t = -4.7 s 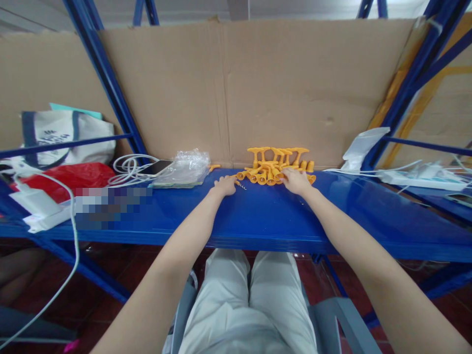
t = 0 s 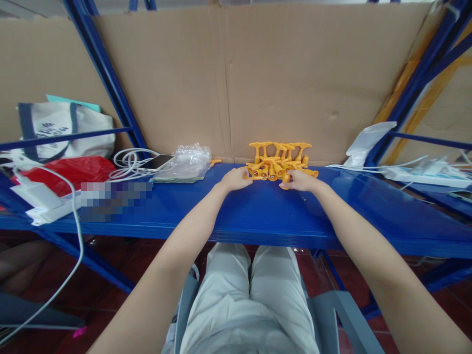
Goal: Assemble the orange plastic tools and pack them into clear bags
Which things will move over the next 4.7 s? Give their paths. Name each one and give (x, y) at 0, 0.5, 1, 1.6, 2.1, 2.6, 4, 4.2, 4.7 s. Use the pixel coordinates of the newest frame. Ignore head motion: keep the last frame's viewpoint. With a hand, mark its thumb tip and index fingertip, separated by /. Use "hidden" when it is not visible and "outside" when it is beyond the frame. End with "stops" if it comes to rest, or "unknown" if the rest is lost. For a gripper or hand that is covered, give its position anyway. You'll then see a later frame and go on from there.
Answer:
orange flared plastic sleeve: (286, 178) (279, 175) (277, 176) (271, 171) stops
left hand: (250, 180)/(249, 179) (249, 178)/(248, 175) (251, 179)/(250, 174) (251, 177)/(249, 169) stops
right hand: (280, 186)/(284, 183) (277, 180)/(274, 173) (275, 180)/(270, 173) (273, 174)/(274, 170) (275, 169)/(276, 169) (276, 162)/(281, 178) (272, 166)/(277, 179) (274, 163)/(280, 179) (271, 166)/(276, 176)

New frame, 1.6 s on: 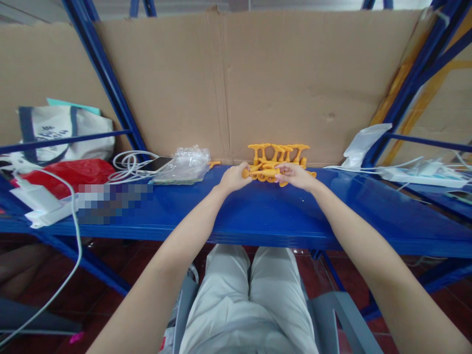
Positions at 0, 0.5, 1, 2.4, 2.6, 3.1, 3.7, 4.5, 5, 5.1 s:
orange corkscrew T-handle with metal spiral: (249, 174) (251, 175) (251, 174) (250, 173) (250, 173) (250, 174) (250, 172) (273, 165) stops
orange flared plastic sleeve: (270, 173) (271, 174) (272, 172) (269, 173) (270, 174) (269, 173) (270, 171) (280, 179) stops
left hand: (250, 178)/(248, 171) (252, 179)/(249, 170) (253, 178)/(250, 170) (251, 178)/(249, 170) (251, 178)/(250, 170) (252, 178)/(249, 171) (251, 177)/(250, 169) (246, 172)/(241, 158) (223, 176)/(217, 170) (223, 175)/(217, 171)
right hand: (272, 176)/(273, 171) (273, 170)/(275, 170) (275, 163)/(279, 179) (271, 168)/(276, 180) (272, 164)/(278, 181) (270, 168)/(275, 177) (270, 164)/(277, 180) (283, 158)/(285, 158) (283, 166)/(281, 157) (277, 169)/(275, 160)

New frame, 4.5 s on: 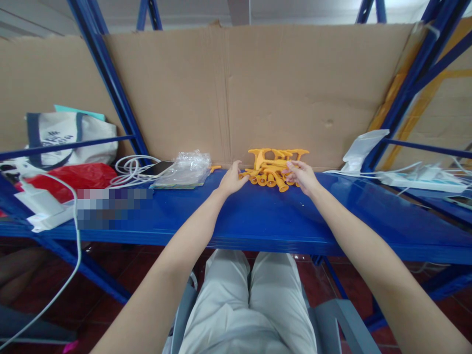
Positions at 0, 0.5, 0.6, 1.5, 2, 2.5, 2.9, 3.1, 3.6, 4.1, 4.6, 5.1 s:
orange corkscrew T-handle with metal spiral: (215, 168) (215, 168) (215, 168) (216, 167) (220, 170) (239, 182) (236, 183) (235, 186) (236, 189) (237, 190) (243, 189) (247, 182)
orange flared plastic sleeve: hidden hidden hidden hidden hidden hidden hidden hidden hidden hidden (317, 153) (278, 178)
left hand: (246, 176)/(241, 163) (223, 180)/(217, 174) (223, 180)/(217, 175) (221, 177)/(218, 175) (231, 177)/(234, 177) (239, 180)/(244, 179) (232, 188)/(239, 184) (231, 187)/(235, 187) (232, 188)/(234, 188) (235, 189)/(236, 189) (239, 193)/(241, 193) (245, 188)/(247, 184)
right hand: (283, 163)/(285, 163) (282, 171)/(281, 162) (277, 174)/(275, 165) (273, 182)/(268, 171) (275, 179)/(268, 172) (271, 177)/(267, 171) (270, 174)/(268, 162) (298, 162)/(298, 153) unknown

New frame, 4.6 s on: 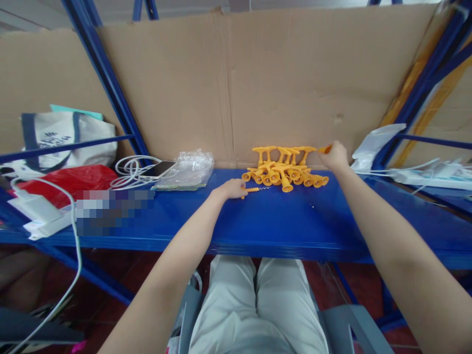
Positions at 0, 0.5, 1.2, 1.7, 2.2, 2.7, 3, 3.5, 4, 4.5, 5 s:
orange corkscrew T-handle with metal spiral: (249, 191) (252, 182) (250, 181) stops
orange flared plastic sleeve: (324, 150) (284, 177) (283, 179) (275, 177) (275, 179) (275, 180) (273, 179) (273, 178) (274, 179) (274, 178) (274, 175)
left hand: (243, 193)/(245, 193) (250, 188)/(251, 184) (249, 187)/(250, 182) (249, 185)/(249, 177) stops
right hand: (319, 153)/(323, 147) (278, 182)/(276, 176) (286, 180)/(276, 173) (276, 183)/(273, 173) (275, 170)/(281, 179) (275, 175)/(282, 184) (276, 170)/(281, 185) (273, 181)/(280, 178) (274, 176)/(284, 186) (276, 175)/(285, 185) (274, 180)/(276, 174)

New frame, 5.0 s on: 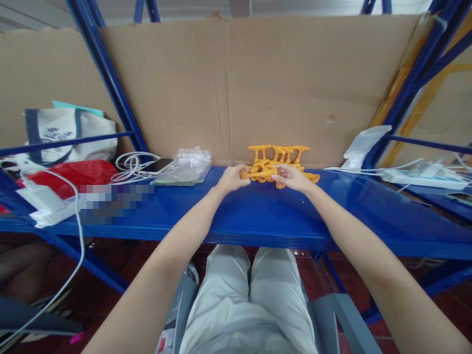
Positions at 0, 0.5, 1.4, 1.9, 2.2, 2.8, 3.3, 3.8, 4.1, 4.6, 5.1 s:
orange flared plastic sleeve: (268, 172) (268, 173) (267, 171) (272, 174) (272, 173) (270, 173) (265, 175) (268, 176) (270, 174) (300, 170) (298, 173)
right hand: (268, 177)/(271, 172) (271, 170)/(277, 182) (271, 171)/(276, 172) (278, 164)/(281, 172) (279, 165)/(281, 173) (271, 165)/(276, 176) (268, 177)/(264, 175) (267, 178)/(265, 175) (270, 176)/(264, 169) (296, 170)/(296, 166) (289, 180)/(290, 169)

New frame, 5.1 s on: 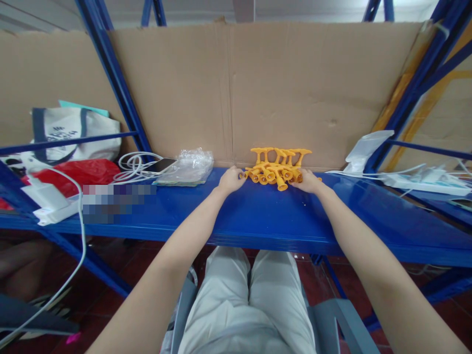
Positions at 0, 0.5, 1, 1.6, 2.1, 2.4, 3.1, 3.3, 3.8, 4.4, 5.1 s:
orange corkscrew T-handle with metal spiral: hidden hidden hidden hidden hidden hidden (263, 168) (261, 182) (265, 178) (262, 180) (246, 185)
orange flared plastic sleeve: (299, 176) (298, 176) (298, 176) (298, 176) (298, 177) (297, 176) (282, 168) (279, 175) (282, 173) (274, 178) (262, 183)
clear plastic bag with colored header: hidden (189, 164) (191, 167) (229, 150) (246, 172) (249, 181) (237, 178) (235, 177) (235, 179) (235, 179) (239, 184)
left hand: (242, 177)/(243, 176) (216, 179)/(203, 176) (213, 176)/(208, 174) (216, 170)/(223, 161) (232, 185)/(236, 187) (228, 186)/(235, 190) (264, 191)/(258, 183) (260, 190)/(253, 186) (262, 198)/(255, 196) (260, 184)/(258, 187) (218, 177)/(209, 171)
right hand: (290, 183)/(292, 171) (290, 184)/(293, 171) (290, 184)/(294, 170) (290, 184)/(293, 170) (290, 183)/(293, 171) (291, 179)/(292, 173) (281, 170)/(278, 165) (281, 179)/(276, 173) (284, 176)/(281, 170) (270, 182)/(270, 176) unknown

